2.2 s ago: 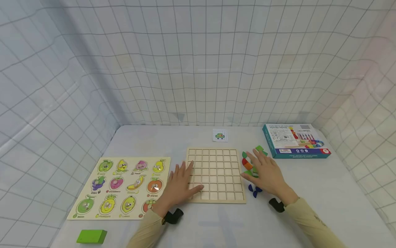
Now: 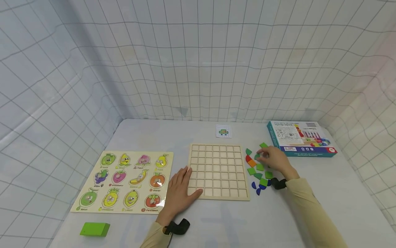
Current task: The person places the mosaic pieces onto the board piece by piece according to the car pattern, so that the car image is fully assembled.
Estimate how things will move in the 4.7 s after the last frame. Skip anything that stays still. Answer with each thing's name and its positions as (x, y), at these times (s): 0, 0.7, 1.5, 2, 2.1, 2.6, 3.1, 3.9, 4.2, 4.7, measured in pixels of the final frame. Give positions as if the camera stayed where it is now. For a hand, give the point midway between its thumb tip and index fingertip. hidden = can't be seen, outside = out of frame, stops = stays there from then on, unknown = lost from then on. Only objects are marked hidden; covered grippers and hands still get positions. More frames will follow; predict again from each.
dark green quarter-circle tile: (257, 157) (259, 157) (259, 157) (244, 158) (238, 157) (218, 160) (210, 161) stops
right hand: (251, 157) (252, 158) (251, 157) (237, 157) (232, 158) (213, 160) (205, 160) stops

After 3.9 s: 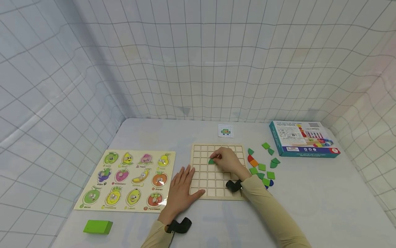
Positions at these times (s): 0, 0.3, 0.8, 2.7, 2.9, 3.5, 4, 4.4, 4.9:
light green square tile: (262, 167) (262, 167) (262, 167) (262, 166) (262, 167) (263, 166) (245, 163) (228, 162) (220, 161)
right hand: (206, 159) (206, 160) (208, 161) (254, 167) (255, 167) (254, 166) (238, 164) (222, 161) (214, 160)

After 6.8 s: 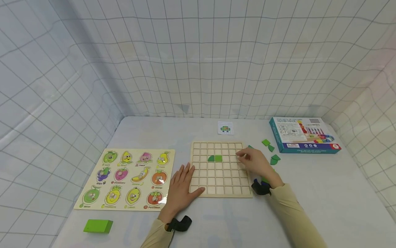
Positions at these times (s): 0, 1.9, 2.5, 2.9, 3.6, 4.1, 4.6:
dark green quarter-circle tile: (273, 162) (273, 161) (273, 162) (272, 160) (272, 160) (263, 157) (235, 159)
right hand: (231, 157) (266, 164) (268, 164) (265, 163) (264, 162) (254, 158) (229, 159)

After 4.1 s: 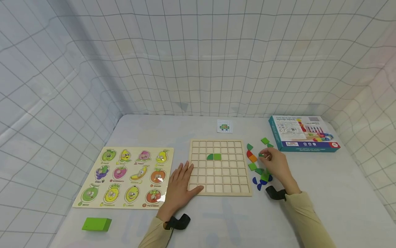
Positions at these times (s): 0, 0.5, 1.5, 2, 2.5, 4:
dark green quarter-circle tile: (262, 156) (233, 157) (224, 157) stops
right hand: (253, 157) (227, 157) (219, 156) (220, 156) (220, 157) (245, 147)

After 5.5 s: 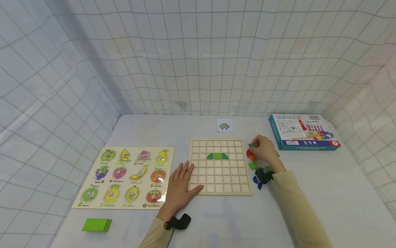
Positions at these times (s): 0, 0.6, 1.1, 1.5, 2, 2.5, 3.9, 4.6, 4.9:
dark green quarter-circle tile: (251, 145) (221, 157) (207, 162) (203, 163) stops
right hand: (244, 147) (214, 158) (202, 161) (197, 161) (197, 162) (198, 162) (245, 163) stops

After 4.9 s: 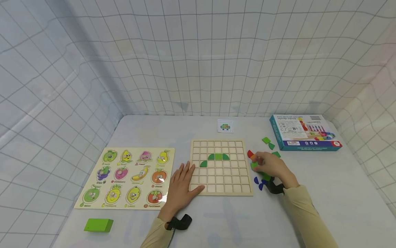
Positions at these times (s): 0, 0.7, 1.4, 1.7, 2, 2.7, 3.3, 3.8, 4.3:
light green square tile: (254, 165) (254, 167) (233, 166) (221, 166) (214, 165) (210, 163) stops
right hand: (247, 166) (247, 166) (226, 166) (215, 166) (208, 164) stops

